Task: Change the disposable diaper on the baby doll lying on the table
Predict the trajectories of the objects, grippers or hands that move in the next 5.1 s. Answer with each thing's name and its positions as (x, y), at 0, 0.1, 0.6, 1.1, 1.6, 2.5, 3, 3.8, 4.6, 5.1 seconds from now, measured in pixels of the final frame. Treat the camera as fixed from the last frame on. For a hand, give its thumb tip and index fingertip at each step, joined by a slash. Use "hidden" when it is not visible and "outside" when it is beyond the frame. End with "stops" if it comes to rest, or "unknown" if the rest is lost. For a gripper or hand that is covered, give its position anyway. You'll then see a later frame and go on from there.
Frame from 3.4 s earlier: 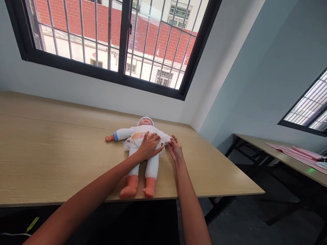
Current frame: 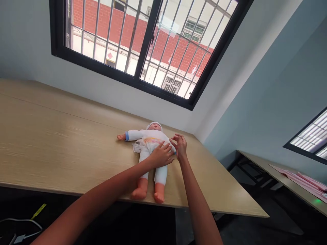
white disposable diaper: (151, 145) (151, 144) (157, 147) (155, 145) (154, 145) (155, 145) (160, 146) stops
left hand: (174, 158)/(172, 155) (173, 157)/(171, 149) (155, 138)/(158, 134) (142, 154)/(142, 151) (142, 145)/(140, 145) unknown
right hand: (176, 137)/(175, 136) (180, 144)/(179, 146) (178, 149)/(175, 151) (175, 149)/(172, 151) (173, 149)/(171, 152) (136, 148)/(134, 147) (149, 142)/(147, 139) (136, 146)/(141, 139) (137, 142)/(140, 140) (139, 140)/(141, 139)

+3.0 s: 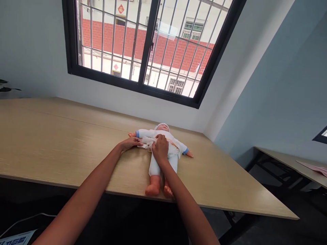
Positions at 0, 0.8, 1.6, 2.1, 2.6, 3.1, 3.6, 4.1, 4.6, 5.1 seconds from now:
left hand: (144, 146)/(141, 145) (143, 142)/(142, 141) (145, 140)/(145, 138) (145, 140)/(148, 138) (145, 139)/(146, 137) (145, 138)/(144, 136) (145, 139)/(147, 134) (145, 139)/(146, 135) (146, 142)/(147, 139) (147, 142)/(147, 141)
right hand: (156, 143)/(154, 140) (144, 147)/(148, 140) (145, 143)/(147, 141) (146, 142)/(147, 140) (147, 143)/(144, 143) (145, 142)/(145, 141) (147, 141)/(148, 139) (147, 141)/(147, 139) (147, 139)/(148, 141) (149, 140)/(149, 142)

